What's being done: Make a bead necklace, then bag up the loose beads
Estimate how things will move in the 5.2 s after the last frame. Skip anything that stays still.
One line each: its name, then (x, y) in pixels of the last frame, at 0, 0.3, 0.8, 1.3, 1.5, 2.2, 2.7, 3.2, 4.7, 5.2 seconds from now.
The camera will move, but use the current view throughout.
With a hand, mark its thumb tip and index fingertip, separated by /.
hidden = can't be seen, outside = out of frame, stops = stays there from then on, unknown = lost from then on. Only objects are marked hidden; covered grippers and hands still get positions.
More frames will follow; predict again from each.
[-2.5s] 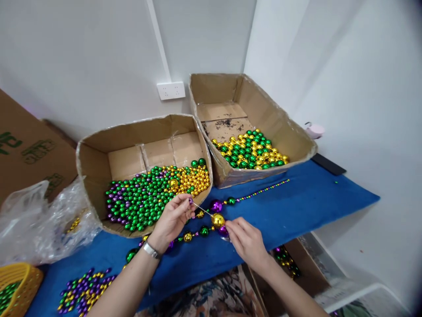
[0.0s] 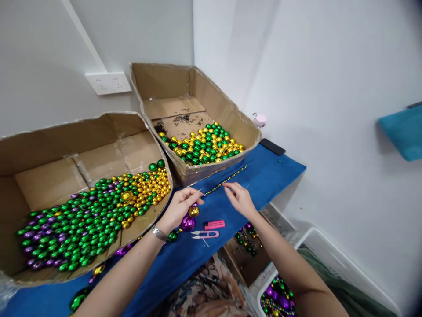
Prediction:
purple, green and gold bead necklace: (181, 222) (187, 221) (177, 223) (162, 231) (155, 236) (122, 284) (134, 286) (128, 290) (136, 288) (143, 294)
left hand: (201, 193)/(201, 199) (205, 200)/(202, 207) (180, 200)/(181, 206) (132, 207)/(135, 212) (115, 212)/(122, 215) (123, 228)/(128, 235) (134, 246)/(132, 251) (127, 233)/(134, 238) (136, 252)/(144, 240) (159, 260)/(167, 242)
right hand: (227, 189)/(222, 184) (209, 198)/(205, 201) (249, 169)/(246, 165) (249, 166)/(248, 169) (247, 164)/(247, 164) (154, 244)/(131, 243) (118, 250)/(112, 247) (153, 233)/(146, 238) (155, 266)/(164, 262) (80, 254)/(112, 238)

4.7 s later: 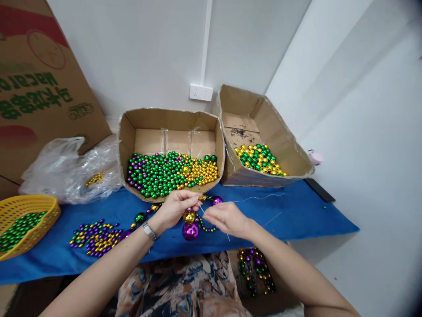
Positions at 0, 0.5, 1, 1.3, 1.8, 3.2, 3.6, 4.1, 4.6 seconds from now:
left hand: (201, 199)/(202, 198) (210, 214)/(213, 208) (201, 207)/(207, 198) (199, 199)/(208, 191) (200, 198)/(203, 191) (188, 200)/(183, 207) (185, 189)/(184, 200) (190, 197)/(183, 209) (185, 181)/(186, 192)
right hand: (205, 217)/(206, 221) (174, 182)/(184, 185) (192, 187)/(187, 200) (201, 201)/(193, 203) (201, 216)/(204, 218) (214, 199)/(213, 203) (213, 205)/(212, 211) (222, 184)/(223, 189) (208, 207)/(205, 201)

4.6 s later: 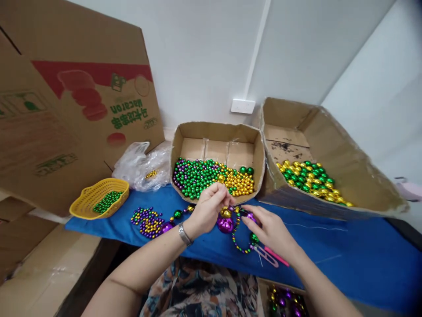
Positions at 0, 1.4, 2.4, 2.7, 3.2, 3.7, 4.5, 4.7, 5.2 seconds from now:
purple, green and gold bead necklace: (223, 222) (258, 159) (242, 222) (249, 226) (242, 224) (241, 219) (238, 232) (233, 234) (236, 231)
right hand: (244, 218)/(241, 212) outside/(402, 6) (274, 186)/(282, 194) (277, 202)/(275, 218) (260, 209)/(259, 225) (264, 209)/(262, 214) (248, 221)/(239, 217) (255, 207)/(248, 204) (251, 198)/(246, 202)

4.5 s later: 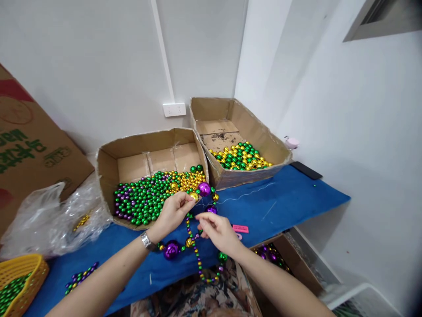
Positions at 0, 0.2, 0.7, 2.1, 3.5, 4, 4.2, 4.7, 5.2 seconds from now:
left hand: (194, 201)/(191, 206) (196, 208)/(195, 217) (183, 202)/(187, 198) (166, 199)/(167, 207) (181, 201)/(182, 208) (179, 201)/(180, 207) (178, 200)/(180, 204) (181, 203)/(182, 211) (175, 201)/(178, 205)
right hand: (199, 221)/(194, 220) (201, 204)/(199, 203) (195, 199)/(194, 203) (205, 186)/(206, 194) (188, 186)/(180, 183) (186, 206)/(182, 207) (187, 211)/(184, 213) (179, 212)/(180, 217) (180, 213)/(185, 214)

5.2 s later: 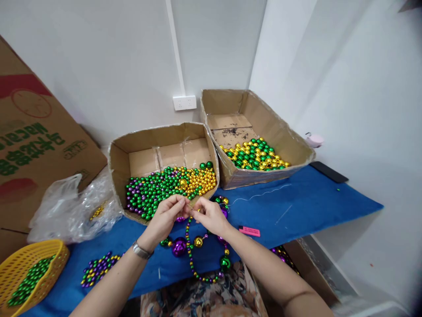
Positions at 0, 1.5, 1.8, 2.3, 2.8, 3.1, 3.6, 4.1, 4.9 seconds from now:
pink thread snips: (243, 236) (243, 236) (243, 236) (243, 236) (243, 236) (240, 240) (235, 218) (226, 219) (255, 212)
left hand: (186, 200)/(189, 204) (186, 203)/(187, 209) (197, 199)/(201, 203) (212, 211)/(212, 202) (219, 217)/(227, 211) (217, 216)/(225, 208) (212, 221)/(219, 208) (216, 223)/(225, 209) (214, 219)/(215, 199)
right hand: (191, 212)/(195, 213) (207, 211)/(208, 214) (200, 208)/(202, 216) (221, 185)/(219, 193) (238, 210)/(237, 210) (246, 242)/(239, 238) (242, 221)/(239, 222) (228, 222)/(224, 225) (257, 215)/(256, 208)

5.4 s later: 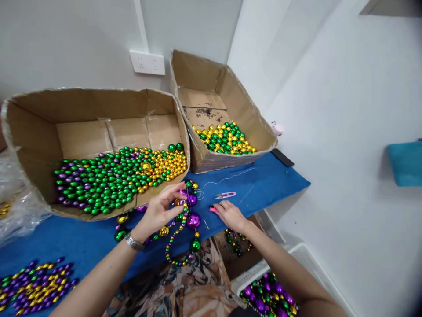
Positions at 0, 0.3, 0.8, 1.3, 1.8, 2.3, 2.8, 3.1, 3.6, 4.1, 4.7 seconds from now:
purple, green and gold bead necklace: (171, 224) (168, 224) (169, 225) (168, 224) (169, 225) (179, 216) (117, 224) (93, 221) hidden hidden (265, 171)
pink lighter: (215, 210) (211, 206) (196, 200) (196, 198) (207, 200) (216, 207) (222, 213) stops
left hand: (184, 206)/(185, 184) (185, 208)/(187, 186) (188, 211)/(190, 188) (189, 210)/(191, 188) (188, 204)/(190, 181) (190, 151)/(178, 112) unknown
right hand: (216, 212)/(213, 207) (210, 211)/(206, 209) (194, 200)/(203, 208) (196, 199)/(201, 206) (205, 200)/(205, 201) (210, 210)/(195, 203) unknown

